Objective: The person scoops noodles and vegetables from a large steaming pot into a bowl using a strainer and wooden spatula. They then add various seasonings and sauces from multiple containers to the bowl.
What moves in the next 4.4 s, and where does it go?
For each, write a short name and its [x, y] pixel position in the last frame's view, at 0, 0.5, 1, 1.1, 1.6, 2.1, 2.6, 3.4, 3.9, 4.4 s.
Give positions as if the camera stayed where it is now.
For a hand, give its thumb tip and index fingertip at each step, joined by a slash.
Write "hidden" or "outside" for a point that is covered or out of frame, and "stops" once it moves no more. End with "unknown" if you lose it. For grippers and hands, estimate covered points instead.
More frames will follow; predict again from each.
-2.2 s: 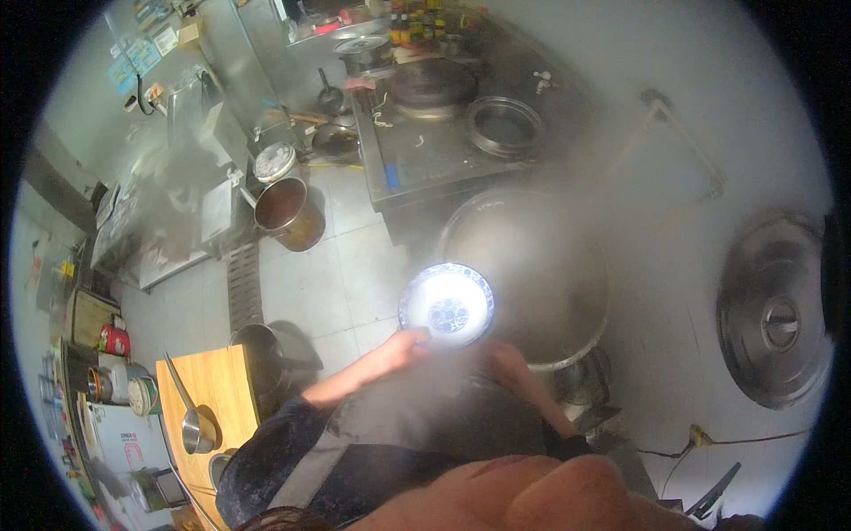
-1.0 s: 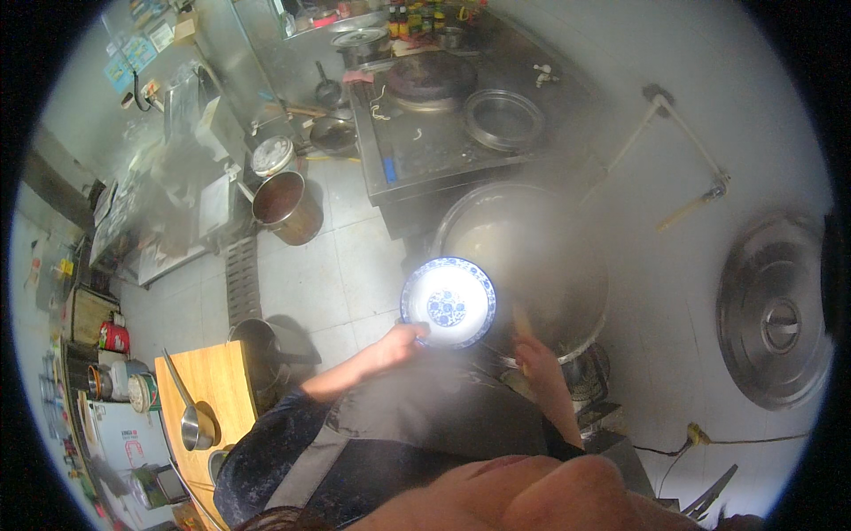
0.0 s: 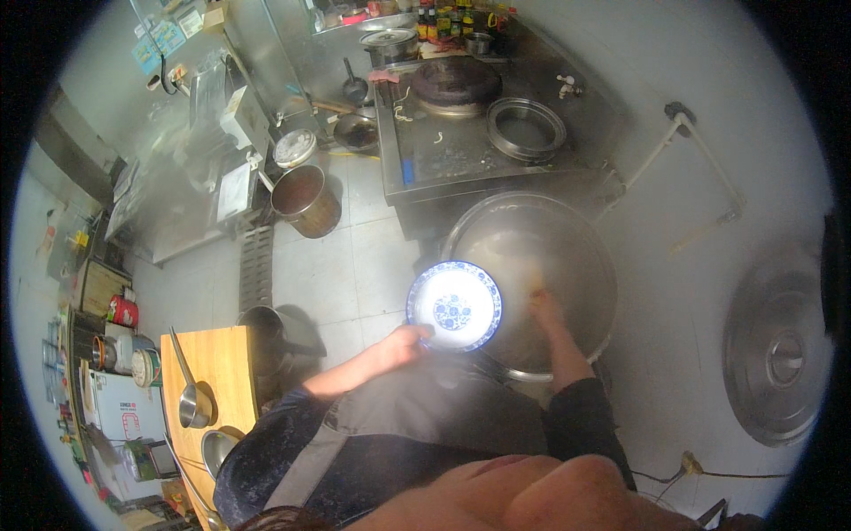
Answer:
strainer with flat wooden handle: [535, 276] [565, 297] [558, 334] [552, 341] [561, 317] [569, 299] [548, 288] [517, 326] [485, 337] [447, 348]
right hand: [529, 306]/[535, 296] [561, 322]/[566, 312] [546, 365]/[555, 352] [540, 373]/[551, 357] [567, 360]/[570, 345] [560, 326]/[559, 331] [543, 312]/[545, 302] [510, 347]/[514, 333] [468, 365]/[465, 352] [468, 360]/[459, 357]

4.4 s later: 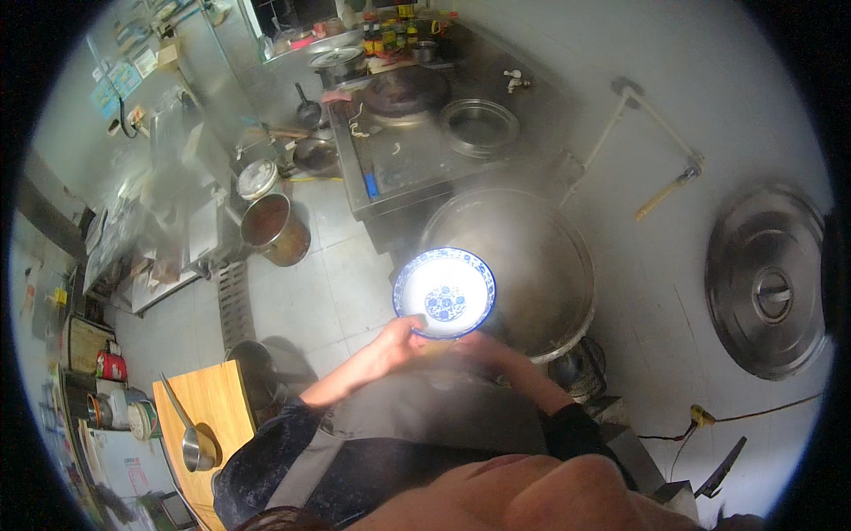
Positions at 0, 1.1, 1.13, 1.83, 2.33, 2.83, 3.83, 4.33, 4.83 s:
strainer with flat wooden handle: [439, 344] [441, 354] [441, 354] [434, 353] [436, 353] [483, 320] [543, 288] [498, 258] [517, 260]
right hand: [461, 352]/[452, 350] [687, 161]/[686, 153] [688, 161]/[686, 153] [679, 165]/[691, 152] [521, 298]/[520, 286] [456, 352]/[454, 343] [555, 299]/[549, 289] [515, 293]/[510, 292] [519, 283]/[516, 274]

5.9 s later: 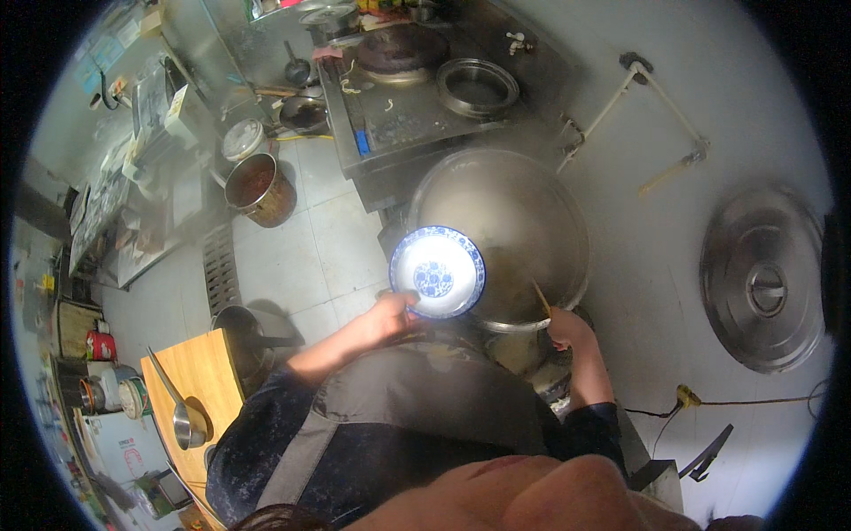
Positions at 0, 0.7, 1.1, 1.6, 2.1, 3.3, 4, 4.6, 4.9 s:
strainer with flat wooden handle: [541, 295] [497, 287] [509, 246] [540, 251] [497, 231] [515, 285] [535, 240] [542, 279] [525, 304]
right hand: [557, 329]/[549, 320] [508, 306]/[504, 302] [520, 295]/[520, 276] [539, 280]/[543, 264] [512, 257]/[509, 250] [550, 327]/[537, 303] [543, 258]/[541, 247] [543, 313]/[547, 298] [513, 347]/[521, 330]

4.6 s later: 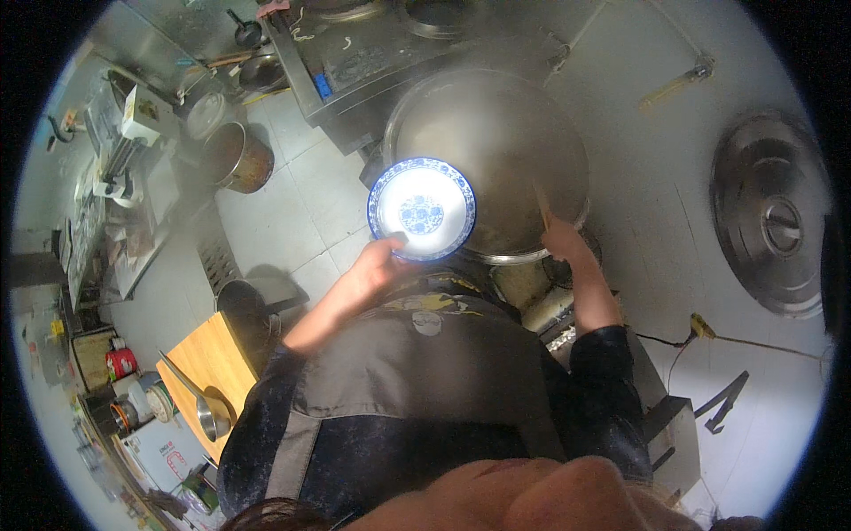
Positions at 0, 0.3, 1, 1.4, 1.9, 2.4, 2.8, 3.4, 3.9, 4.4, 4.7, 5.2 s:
strainer with flat wooden handle: [541, 200] [525, 230] [411, 264] [403, 270] [414, 269] [417, 268] [427, 267] [459, 245] [527, 222] [540, 210] [517, 208] [496, 184]
right hand: [547, 238]/[549, 221] [518, 279]/[525, 259] [423, 278]/[414, 271] [621, 100]/[631, 83] [677, 55]/[682, 45] [687, 56]/[685, 45] [690, 58]/[693, 53] [541, 163]/[548, 145] [539, 255]/[535, 234] [559, 229]/[560, 232] [532, 221]/[526, 219] [530, 202]/[520, 203]

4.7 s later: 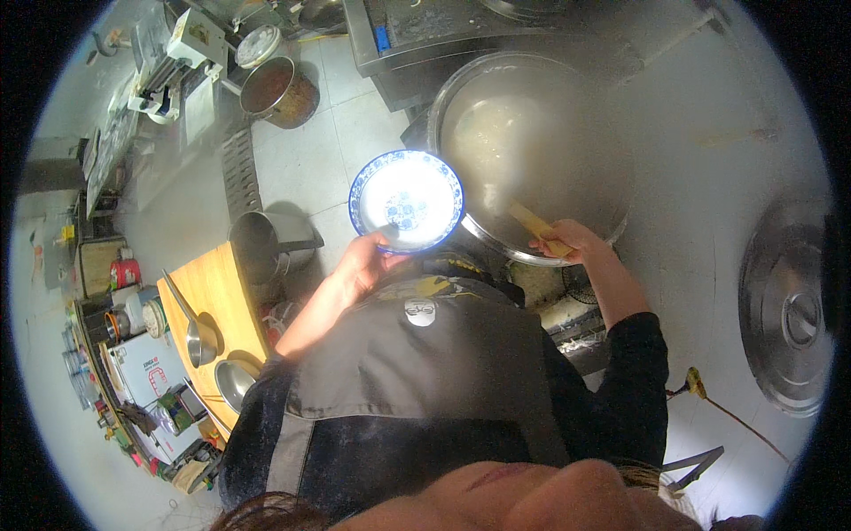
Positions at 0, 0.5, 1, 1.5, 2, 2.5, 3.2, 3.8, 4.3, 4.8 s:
blue and white porcelain bowl: [407, 202] [410, 206] [414, 209] [415, 210] stops
strainer with flat wooden handle: [529, 220] [511, 192] [505, 196] [522, 187] [497, 213] [526, 145] [572, 203] [527, 253] [491, 241] [518, 224]
right hand: [540, 240]/[536, 234] [540, 221]/[531, 218] [511, 214]/[504, 214] [520, 202]/[525, 186] [491, 255]/[487, 245] [545, 203]/[551, 192] [575, 231]/[576, 223] [533, 257]/[527, 260] [504, 249]/[491, 248] [549, 248]/[528, 238]

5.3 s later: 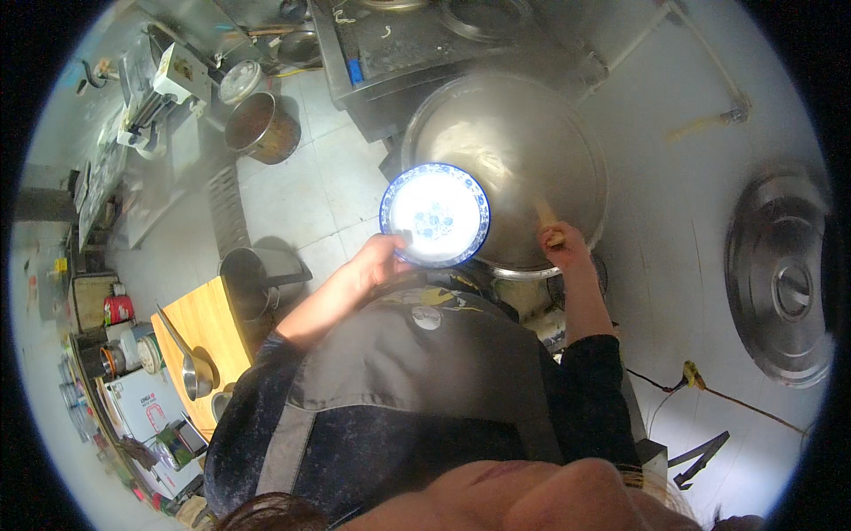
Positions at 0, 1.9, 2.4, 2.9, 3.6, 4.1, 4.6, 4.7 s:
blue and white porcelain bowl: [435, 215] [435, 207] [427, 211] [422, 210] [426, 208] stops
strainer with flat wooden handle: [544, 212] [408, 267] [400, 269] [407, 272] [413, 270] [420, 269] [468, 237] [472, 237]
metal faucet valve handle: [738, 113] [738, 113] [729, 106] [723, 101] [721, 97] [732, 113] [730, 121] [730, 121]
right hand: [553, 223]/[544, 221] [410, 276]/[402, 266] [696, 115]/[711, 95] [717, 88]/[722, 77] [722, 89]/[722, 77] [711, 101]/[727, 96] [449, 258]/[442, 250] [453, 256]/[449, 250]

